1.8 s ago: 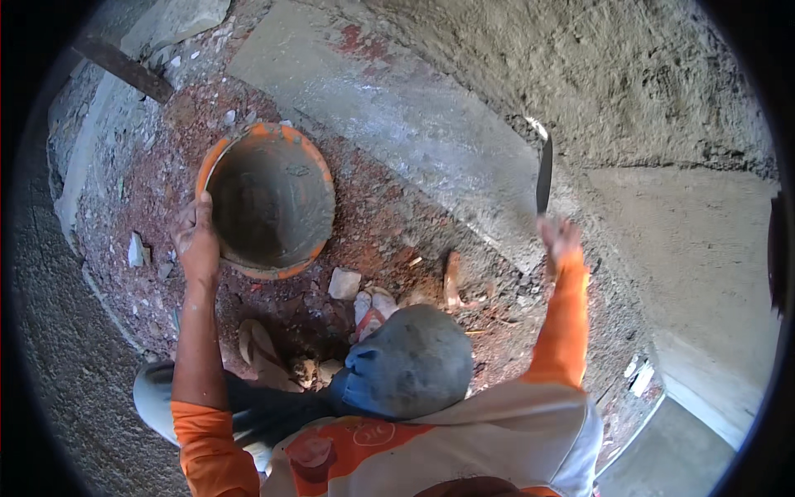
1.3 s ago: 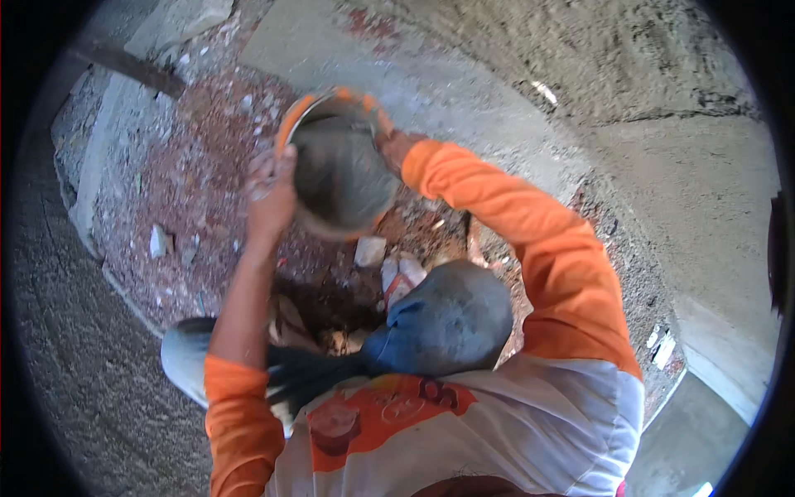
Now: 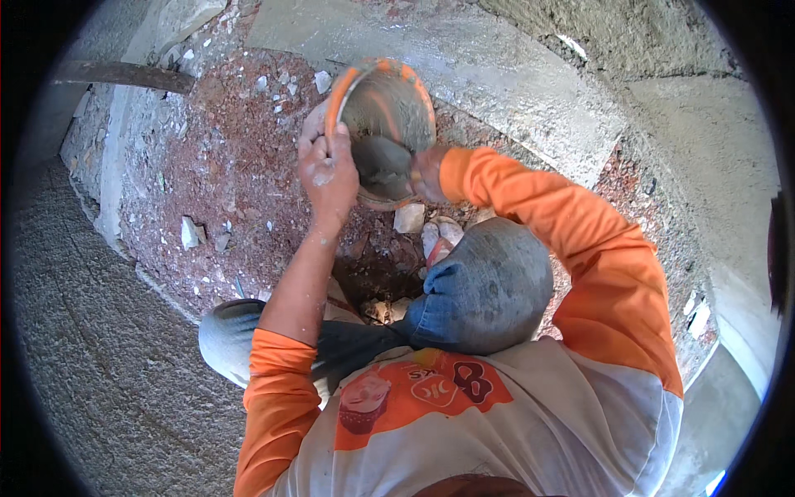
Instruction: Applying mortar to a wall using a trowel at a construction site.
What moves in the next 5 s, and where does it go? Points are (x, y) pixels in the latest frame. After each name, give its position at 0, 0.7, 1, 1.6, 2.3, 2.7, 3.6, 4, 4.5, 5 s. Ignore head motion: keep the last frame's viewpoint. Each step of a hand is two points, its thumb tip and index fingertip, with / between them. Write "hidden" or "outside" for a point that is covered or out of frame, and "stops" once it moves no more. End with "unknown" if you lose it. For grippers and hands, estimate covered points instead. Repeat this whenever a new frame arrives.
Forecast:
orange mortar-stained bucket: (380, 134) (384, 142) (379, 92) (246, 22) (245, 49) (233, 7) (363, 58) (356, 44) (370, 74) (368, 19)
pointed trowel with wooden handle: (393, 171) (378, 182) (434, 138) (521, 85) (517, 24) (486, 79) (431, 36) (416, 37) (425, 71) (385, 80)
left hand: (343, 129)/(341, 131) (334, 146)/(332, 161) (276, 93)/(296, 98) (165, 63)/(183, 62) (187, 64)/(206, 61) (190, 41)/(208, 42) (318, 31)/(326, 30) (325, 14)/(330, 17) (350, 44)/(355, 38) outside/(341, 1)
right hand: (423, 168)/(417, 163) (395, 196)/(397, 209) (454, 149)/(441, 167) (523, 95)/(499, 89) (507, 5)/(521, 27) (454, 65)/(457, 73) (407, 87)/(419, 76) (390, 75)/(401, 71) (393, 100)/(408, 93) (389, 101)/(368, 93)

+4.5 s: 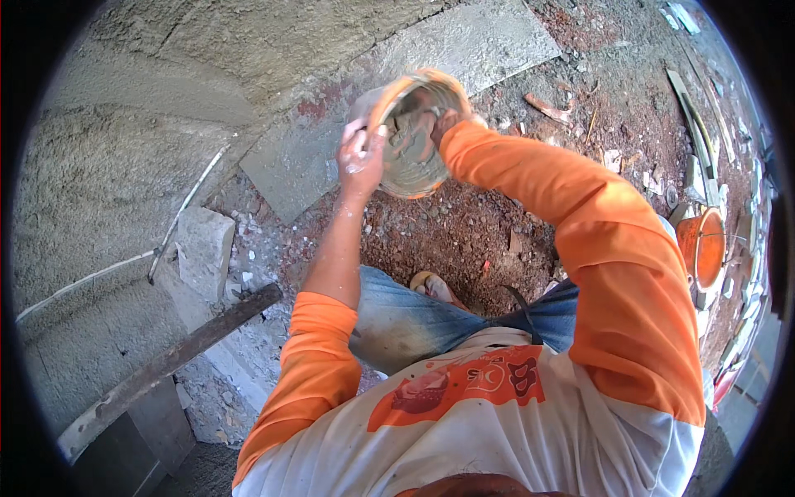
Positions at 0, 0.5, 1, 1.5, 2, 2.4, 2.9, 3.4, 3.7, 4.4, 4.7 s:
orange mortar-stained bucket: (417, 134) (376, 111) (328, 139) (352, 109) (450, 101) (616, 76) (710, 77) (756, 145) stops
pointed trowel with wooden handle: (422, 104) (428, 128) (546, 95) (599, 93) (670, 160) (656, 235) (650, 331) hidden hidden hidden hidden
left hand: (384, 132)/(377, 128) (321, 125)/(327, 124) (270, 170)/(276, 168) (296, 132)/(300, 134) (395, 94)/(400, 98) (624, 48)/(602, 52) unknown
right hand: (432, 139)/(431, 127) (447, 135)/(427, 146) (496, 70)/(507, 74) (566, 72)/(567, 70) (652, 191)/(658, 196) (652, 263)/(647, 268) (653, 322)/(633, 344) unknown

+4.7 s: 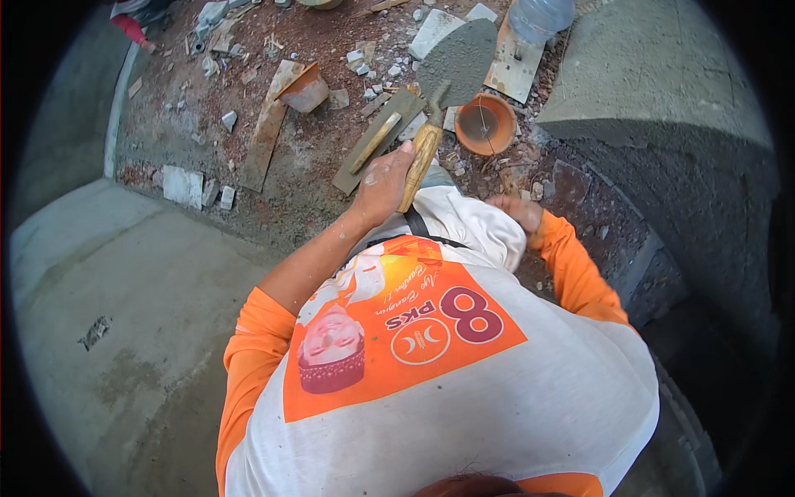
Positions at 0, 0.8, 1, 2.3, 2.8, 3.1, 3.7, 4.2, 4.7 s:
pointed trowel with wooden handle: (441, 96) (515, 153) (518, 154) (528, 146) (522, 132) (495, 118) (430, 109) (345, 91) (317, 129)
left hand: (408, 143)/(417, 168) (473, 215)/(456, 189) (460, 229)/(444, 216) (468, 232)/(449, 215) (473, 222)/(458, 211) (458, 209)/(434, 194) (464, 150)/(458, 156) (380, 101)/(393, 120) (348, 132)/(362, 142)
right hand: (494, 216)/(481, 209) (460, 180)/(448, 170) (478, 184)/(457, 174) (512, 177)/(489, 170) (508, 159)/(477, 170) (447, 164)/(437, 169) (438, 177)/(419, 147) (417, 199)/(407, 189) (430, 118)/(395, 128)

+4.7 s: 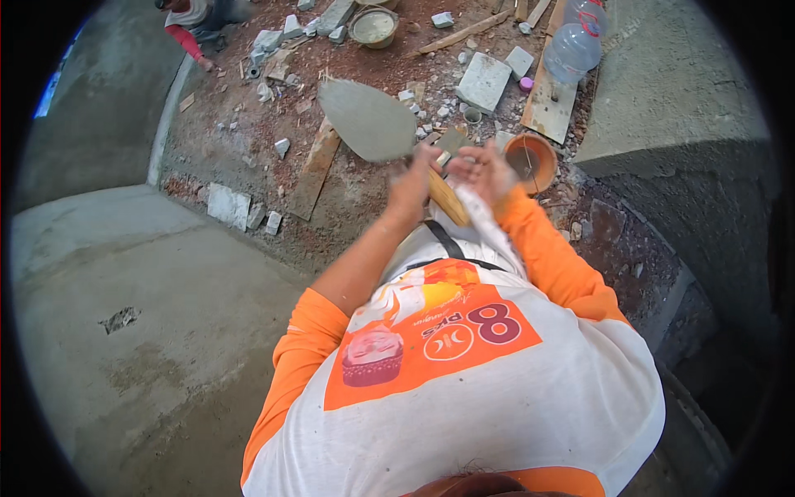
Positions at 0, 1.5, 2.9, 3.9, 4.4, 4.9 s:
pointed trowel with wooden handle: (397, 143) (405, 162) (534, 163) (616, 181) (659, 244) (629, 296)
gray-coated bucket of wet mortar: (374, 27) (370, 23) (374, 55) (540, 321) (594, 319) (616, 326)
left hand: (426, 148)/(437, 160) (403, 160)/(410, 163) (535, 134)/(539, 131) (609, 176)/(606, 175) (667, 236)/(660, 235) (638, 284)/(639, 288)
right hand: (493, 144)/(462, 153) (396, 22)/(401, 19) (343, 50)/(351, 44) (525, 318)/(520, 320) (580, 311)/(571, 306) (632, 280)/(630, 271)

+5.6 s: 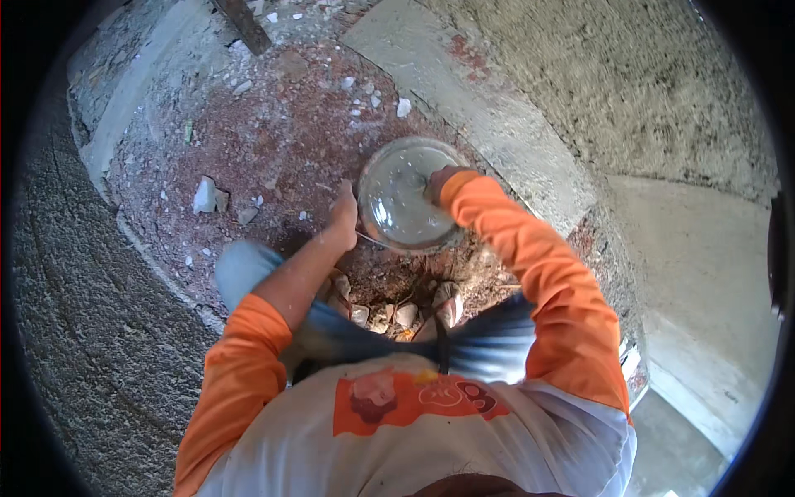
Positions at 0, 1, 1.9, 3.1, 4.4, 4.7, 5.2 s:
pointed trowel with wooden handle: (420, 185) (468, 152) (442, 183) (456, 145) (436, 183) (472, 186) (442, 201)
gray-coated bucket of wet mortar: (414, 195) (421, 187) (425, 188) (425, 188) (426, 189) (432, 188) (433, 190)
left hand: (345, 182)/(354, 196) (362, 166)/(363, 176) (359, 167)/(370, 175) (356, 163)/(371, 174) (358, 160)/(365, 177) (358, 162)/(373, 174) (367, 164)/(376, 172)
right hand: (440, 201)/(440, 197) (501, 182)/(495, 172) (452, 215)/(450, 198) (507, 194)/(487, 169) (472, 206)/(464, 192) (489, 215)/(484, 201) (438, 231)/(446, 220)

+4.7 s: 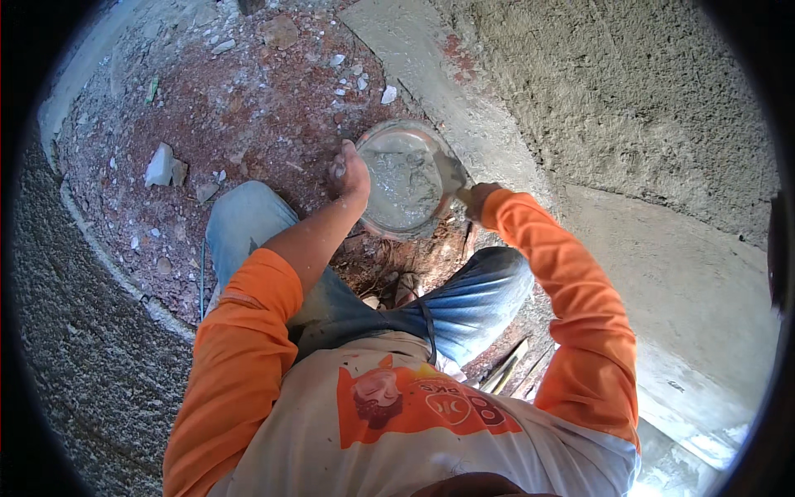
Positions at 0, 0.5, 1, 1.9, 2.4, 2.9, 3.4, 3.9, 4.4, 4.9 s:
pointed trowel with wooden handle: (455, 181) (419, 193) (443, 201) (404, 223) (437, 175) (468, 161) (439, 176) (419, 163) (461, 194) (439, 209)
left hand: (344, 143)/(352, 158) (351, 147)/(354, 157) (345, 144)/(346, 160) (349, 140)/(345, 154) (349, 136)/(341, 153) (359, 111)/(348, 128) (360, 110)/(347, 126) (330, 116)/(336, 134) (344, 126)/(340, 148) (357, 128)/(365, 145)
right hand: (470, 211)/(464, 197) (415, 222)/(419, 212) (458, 223)/(463, 227) (434, 212)/(419, 220) (484, 194)/(457, 196) (505, 215)/(498, 184) (460, 235)/(456, 202) (441, 217)/(441, 196) (468, 227)/(480, 219) (438, 239)/(448, 238)

